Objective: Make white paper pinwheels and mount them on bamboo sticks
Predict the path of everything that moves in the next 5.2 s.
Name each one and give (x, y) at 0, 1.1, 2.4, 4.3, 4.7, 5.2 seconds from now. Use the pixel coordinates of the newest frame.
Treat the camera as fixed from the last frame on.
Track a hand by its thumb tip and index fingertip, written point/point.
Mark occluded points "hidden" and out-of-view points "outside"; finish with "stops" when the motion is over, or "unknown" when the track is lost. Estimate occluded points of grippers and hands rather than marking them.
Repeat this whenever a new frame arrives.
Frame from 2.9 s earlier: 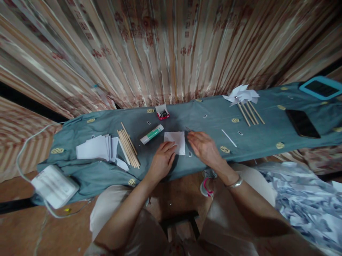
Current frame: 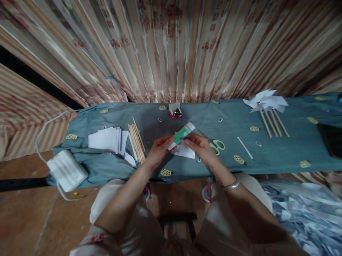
green and white glue stick: (183, 134) (197, 132) (190, 131) (191, 131) (193, 130) (194, 133)
white glue stick cap: (172, 144) hidden (159, 135) stops
left hand: (176, 138)/(178, 142) (170, 141)/(173, 135) (184, 158)/(186, 151) stops
right hand: (184, 141)/(181, 137) (188, 137)/(193, 139) (181, 138)/(188, 139) (183, 139)/(189, 139) (185, 139)/(191, 140) (186, 141)/(192, 141)

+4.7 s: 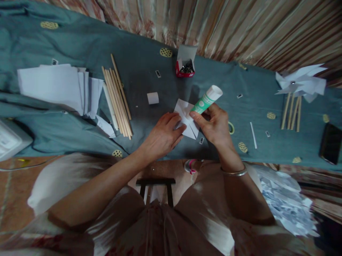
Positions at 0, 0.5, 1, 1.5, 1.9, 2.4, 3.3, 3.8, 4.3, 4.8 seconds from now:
white paper square with diagonal slits: (186, 119) (186, 119) (185, 119) (185, 119) (185, 120) (185, 119) (187, 119) (196, 121) stops
green and white glue stick: (206, 102) (207, 105) (206, 108) (201, 110) (200, 106) (205, 103) (205, 111) (231, 100) (217, 101) (207, 103)
white glue stick cap: (153, 98) (153, 98) (153, 98) (153, 98) (153, 98) (153, 98) (153, 98) (159, 101) (165, 104) (172, 108)
left hand: (182, 136)/(185, 128) (182, 136)/(185, 128) (182, 135)/(185, 128) (182, 135)/(186, 130) (182, 135)/(185, 130) (181, 135)/(185, 130) (182, 135)/(185, 130) (171, 116)/(176, 98) (164, 110)/(166, 98) (171, 116)/(173, 104)
right hand: (190, 112)/(195, 114) (191, 116)/(197, 116) (190, 119)/(195, 119) (187, 119)/(193, 121) (186, 115)/(192, 117) (189, 112)/(195, 114) (189, 120)/(195, 121) (228, 98)/(221, 103) (213, 102)/(206, 104) (203, 107)/(201, 106)

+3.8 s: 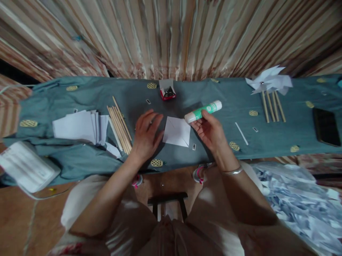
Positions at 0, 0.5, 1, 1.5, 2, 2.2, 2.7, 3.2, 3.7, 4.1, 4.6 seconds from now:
green and white glue stick: (204, 112) (192, 115) (184, 118) (183, 121) (178, 124) (175, 125) (152, 114) stops
white glue stick cap: (152, 123) (157, 124) (162, 126) (163, 127) (162, 129) (160, 130) (141, 121) stops
left hand: (163, 132)/(164, 118) (158, 128)/(157, 119) (164, 132)/(163, 123) (164, 132)/(164, 125) (164, 133)/(164, 126) (165, 133)/(165, 125) (147, 122)/(145, 114) (180, 147)/(180, 144) (180, 147)/(180, 147) (181, 150)/(181, 147) (181, 151)/(183, 149)
right hand: (201, 111)/(199, 114) (190, 116)/(188, 118) (183, 121)/(184, 120) (180, 123)/(181, 123) (175, 125)/(176, 126) (171, 127)/(173, 127) (189, 133)/(183, 131) (191, 137)/(182, 133) (189, 147)/(183, 141) (184, 145)/(184, 145) (183, 144)/(183, 144)

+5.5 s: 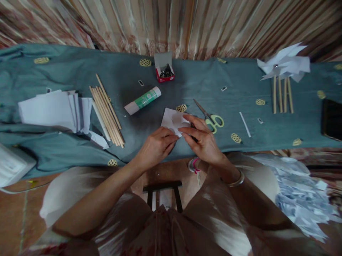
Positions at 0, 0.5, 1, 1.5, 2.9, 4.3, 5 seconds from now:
left hand: (176, 141)/(179, 140) (175, 139)/(179, 139) (175, 139)/(179, 139) (174, 140)/(178, 140) (174, 139)/(178, 139) (172, 140)/(177, 138) (162, 137)/(170, 135)
right hand: (183, 134)/(176, 132) (184, 133)/(177, 128) (183, 129)/(175, 121) (186, 134)/(177, 127) (186, 139)/(174, 129) (187, 121)/(182, 112) (187, 124)/(184, 123)

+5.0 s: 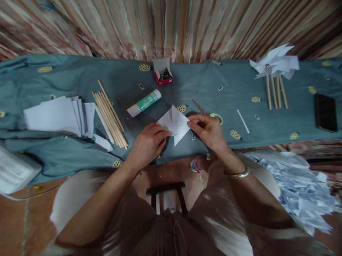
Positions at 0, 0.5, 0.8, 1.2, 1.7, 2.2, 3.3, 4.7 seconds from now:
white paper square with diagonal slits: (174, 126) (171, 131) (172, 131) (171, 130) (172, 134) stops
left hand: (165, 137)/(172, 134) (174, 148)/(173, 138) (174, 145)/(174, 144) (174, 145)/(174, 144) (174, 151)/(174, 151) (174, 154)/(179, 149) (174, 153)/(178, 150) (177, 152)/(177, 150)
right hand: (188, 123)/(185, 122) (186, 135)/(186, 131) (187, 136)/(187, 136) (191, 139)/(184, 135) (181, 145)/(180, 146) (180, 142)/(178, 143) (179, 142)/(178, 142) (182, 145)/(172, 143)

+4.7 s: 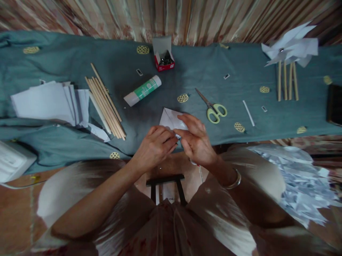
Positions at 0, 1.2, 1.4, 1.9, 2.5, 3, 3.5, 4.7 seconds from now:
left hand: (177, 144)/(177, 142) (174, 136)/(173, 137) (174, 139)/(172, 139) (173, 145)/(175, 144) stops
right hand: (183, 136)/(172, 134) (190, 135)/(182, 125) (189, 138)/(183, 128) (182, 136)/(181, 138) (182, 134)/(180, 134) (182, 132)/(180, 135) (182, 132)/(180, 134) (182, 137)/(179, 132)

